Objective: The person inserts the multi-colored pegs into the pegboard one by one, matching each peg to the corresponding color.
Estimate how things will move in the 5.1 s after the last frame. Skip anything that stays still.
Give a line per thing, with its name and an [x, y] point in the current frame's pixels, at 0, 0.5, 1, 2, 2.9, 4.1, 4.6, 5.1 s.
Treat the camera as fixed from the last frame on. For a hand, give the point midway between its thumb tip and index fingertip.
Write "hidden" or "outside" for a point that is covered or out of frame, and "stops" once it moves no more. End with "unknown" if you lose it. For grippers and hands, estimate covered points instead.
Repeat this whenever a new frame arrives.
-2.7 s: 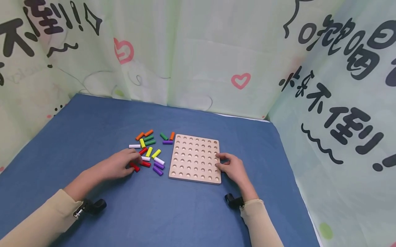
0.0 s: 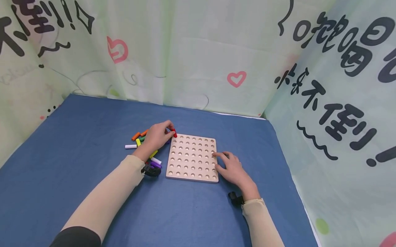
red peg: [142, 164] [142, 164] [142, 164] hidden [146, 165] [164, 145] [175, 141] [181, 135]
left hand: [180, 132] [181, 134] [171, 135] [152, 168] [154, 166] [171, 148] [180, 139] [186, 132]

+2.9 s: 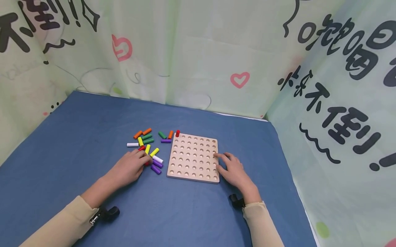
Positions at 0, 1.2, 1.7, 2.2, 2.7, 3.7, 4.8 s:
red peg: [147, 163] [166, 144] [177, 141] [183, 134] stops
left hand: [155, 164] [173, 147] [182, 138] [189, 132] [189, 133] [189, 134] [159, 136]

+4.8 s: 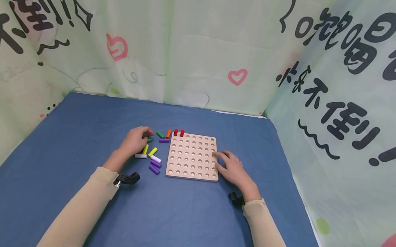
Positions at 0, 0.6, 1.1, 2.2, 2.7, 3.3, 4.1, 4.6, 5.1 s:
red peg: hidden [141, 148] [142, 149] [148, 141] [163, 138] [182, 136] [188, 135] stops
left hand: [157, 136] [149, 147] [149, 147] [157, 141] [169, 137] [187, 133] [194, 132] [194, 132] [188, 134]

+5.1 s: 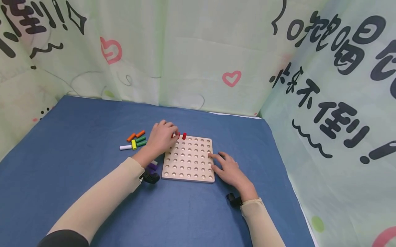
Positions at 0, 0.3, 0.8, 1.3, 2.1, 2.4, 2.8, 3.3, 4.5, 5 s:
yellow peg: [149, 155] [149, 155] [149, 155] [151, 152] [153, 151] [156, 149] [160, 144] [167, 139] [170, 140] [171, 140]
left hand: [183, 136] [169, 138] [158, 148] [159, 152] [161, 152] [164, 150] [169, 145] [176, 139] stops

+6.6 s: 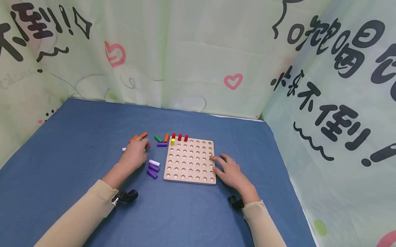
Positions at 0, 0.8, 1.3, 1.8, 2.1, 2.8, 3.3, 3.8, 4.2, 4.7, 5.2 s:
yellow peg: hidden [149, 150] [156, 146] [164, 142] [169, 139] [179, 138] [179, 142] stops
left hand: [153, 149] [157, 150] [164, 146] [174, 142] [178, 140] [188, 138] [187, 140] [185, 140] [184, 141] [185, 141] [181, 141]

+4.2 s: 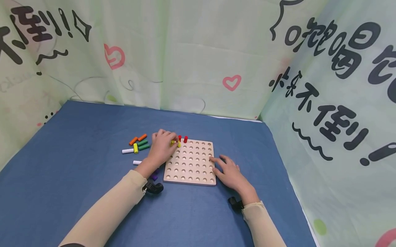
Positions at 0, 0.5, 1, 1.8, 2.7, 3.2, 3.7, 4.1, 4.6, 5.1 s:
yellow peg: [136, 148] [136, 148] [136, 148] hidden [136, 147] [139, 145] [146, 143] [157, 141] [171, 141] [181, 139]
left hand: [184, 142] [185, 143] [181, 143] [151, 143] [145, 147] [147, 145] [156, 143] [167, 140] [180, 140] [188, 138]

